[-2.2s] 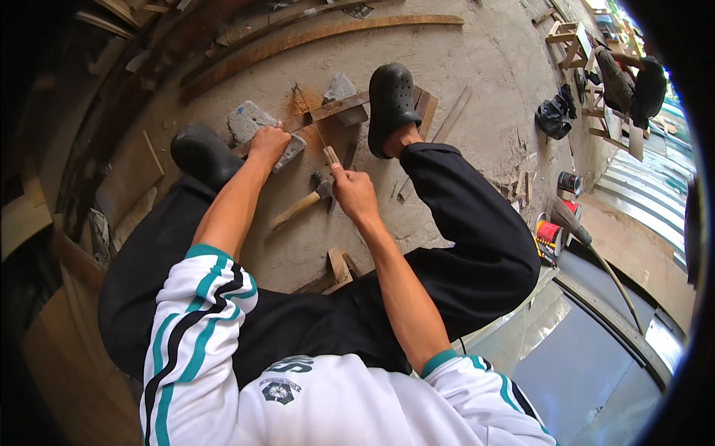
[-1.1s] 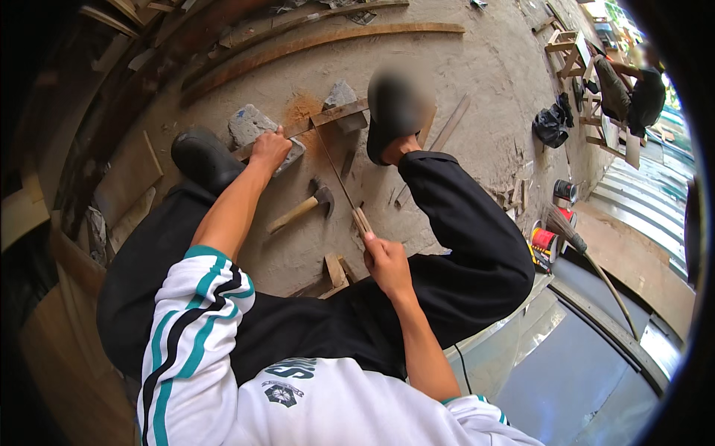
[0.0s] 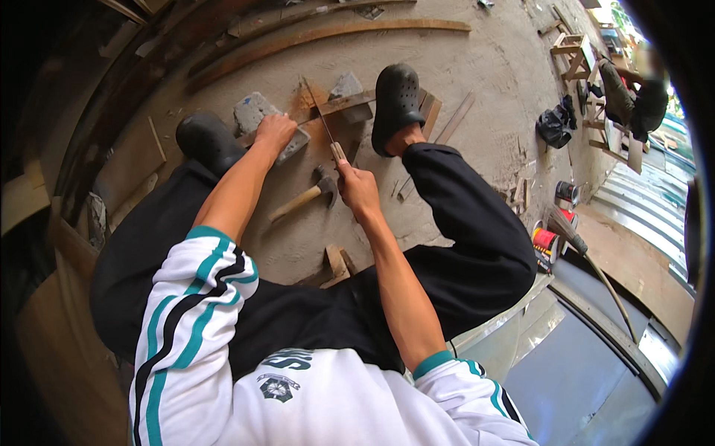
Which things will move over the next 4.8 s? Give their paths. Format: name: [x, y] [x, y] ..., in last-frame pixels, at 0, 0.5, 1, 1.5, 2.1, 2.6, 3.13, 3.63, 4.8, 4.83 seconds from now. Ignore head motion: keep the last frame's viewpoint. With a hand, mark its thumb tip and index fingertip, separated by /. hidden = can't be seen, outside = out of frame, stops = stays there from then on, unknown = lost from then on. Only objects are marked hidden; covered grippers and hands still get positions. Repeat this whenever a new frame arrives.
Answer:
hand saw with wooden handle: [333, 142] [331, 154] [339, 172] [351, 190] [338, 158] [332, 144] [333, 149] [339, 170] [340, 163] [345, 183]
right hand: [343, 168]/[345, 195] [349, 180]/[350, 208] [353, 198]/[356, 227] [361, 208]/[362, 235] [352, 182]/[353, 210] [351, 173]/[352, 201] [347, 171]/[349, 200] [354, 197]/[356, 226] [353, 196]/[356, 225] [356, 202]/[359, 231]

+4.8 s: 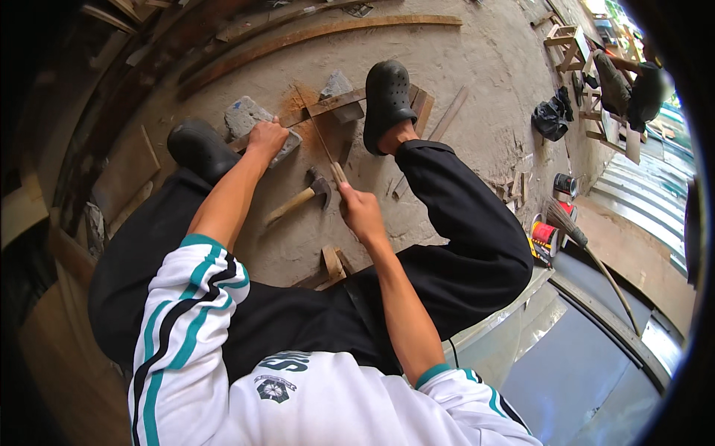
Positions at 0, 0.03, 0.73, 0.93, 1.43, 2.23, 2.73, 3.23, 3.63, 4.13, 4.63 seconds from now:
hand saw with wooden handle: [332, 161] [337, 181] [326, 146] [337, 179] [345, 193] [333, 167] [334, 176] [348, 200] [349, 200] [346, 195] [334, 167]
right hand: [346, 193]/[350, 222] [349, 199]/[353, 229] [339, 167]/[340, 193] [351, 204]/[354, 232] [360, 211]/[362, 240] [347, 191]/[351, 220] [347, 197]/[351, 228] [361, 228]/[365, 256] [363, 226]/[367, 254] [360, 213]/[362, 243] [344, 190]/[345, 215]

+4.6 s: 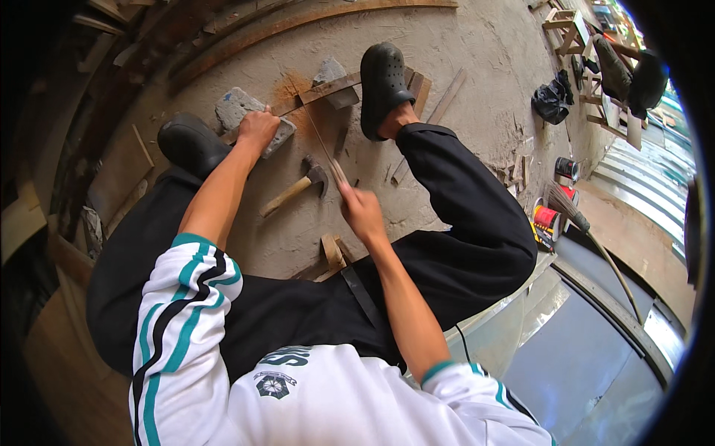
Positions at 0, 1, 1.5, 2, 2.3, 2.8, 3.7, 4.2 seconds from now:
hand saw with wooden handle: [331, 159] [321, 156] [342, 155] [342, 145] [334, 146] [325, 149] [343, 177] [334, 175]
left hand: [271, 118]/[265, 121] [269, 123]/[264, 124] [265, 123]/[261, 121] [283, 131]/[266, 107] [287, 111]/[256, 98] unknown
right hand: [342, 183]/[344, 209] [327, 181]/[331, 203] [362, 180]/[353, 210] [351, 165]/[358, 191] [355, 168]/[362, 196] [346, 176]/[349, 200] [356, 201]/[361, 224] [353, 201]/[358, 227]

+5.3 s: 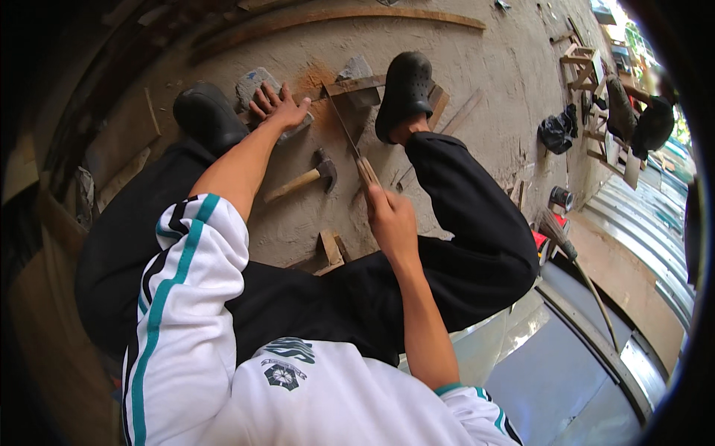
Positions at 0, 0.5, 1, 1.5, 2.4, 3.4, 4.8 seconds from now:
hand saw with wooden handle: [360, 157] [349, 138] [345, 134] [351, 139] [358, 154] [354, 152] [346, 130]
right hand: [374, 183]/[373, 210] [363, 164]/[363, 189] [358, 159]/[357, 182] [365, 167]/[364, 195] [369, 180]/[369, 202] [366, 180]/[366, 201] [359, 157]/[358, 178]

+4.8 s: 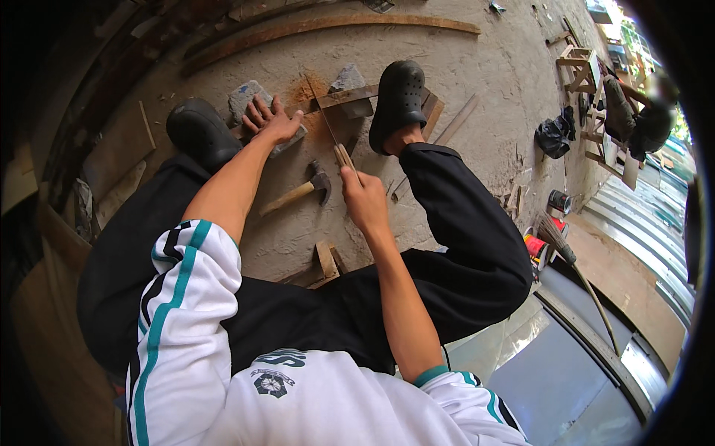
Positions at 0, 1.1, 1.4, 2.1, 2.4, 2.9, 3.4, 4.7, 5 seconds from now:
hand saw with wooden handle: [336, 145] [352, 189] [333, 150] [345, 159] [353, 198] [354, 193] [341, 160] [347, 173] [355, 191]
right hand: [349, 173]/[349, 193] [361, 221]/[365, 248] [340, 177]/[343, 196] [356, 189]/[359, 210] [366, 229]/[367, 258] [366, 224]/[370, 250] [353, 186]/[357, 213] [359, 203]/[360, 228] [367, 220]/[369, 248]

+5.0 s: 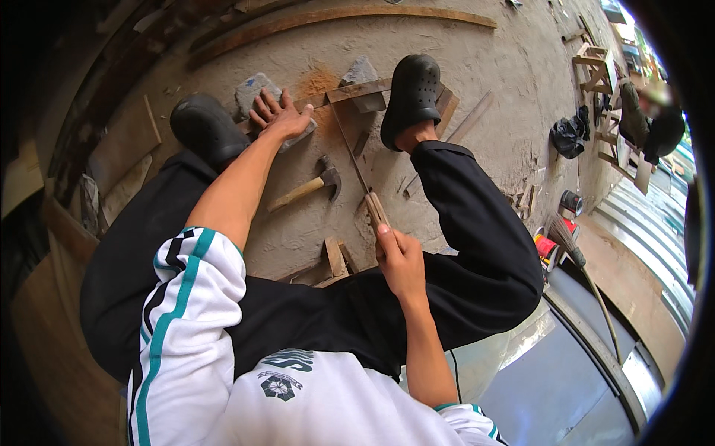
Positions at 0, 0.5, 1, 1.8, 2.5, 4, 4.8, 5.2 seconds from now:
hand saw with wooden handle: [368, 192] [358, 176] [352, 146] [352, 153] [366, 195] [351, 155] [359, 160] [360, 166]
right hand: [379, 222]/[381, 250] [369, 202]/[369, 226] [366, 177]/[366, 203] [363, 197]/[365, 221] [375, 216]/[376, 243] [361, 183]/[362, 207] [368, 191]/[369, 217] [371, 200]/[372, 223]

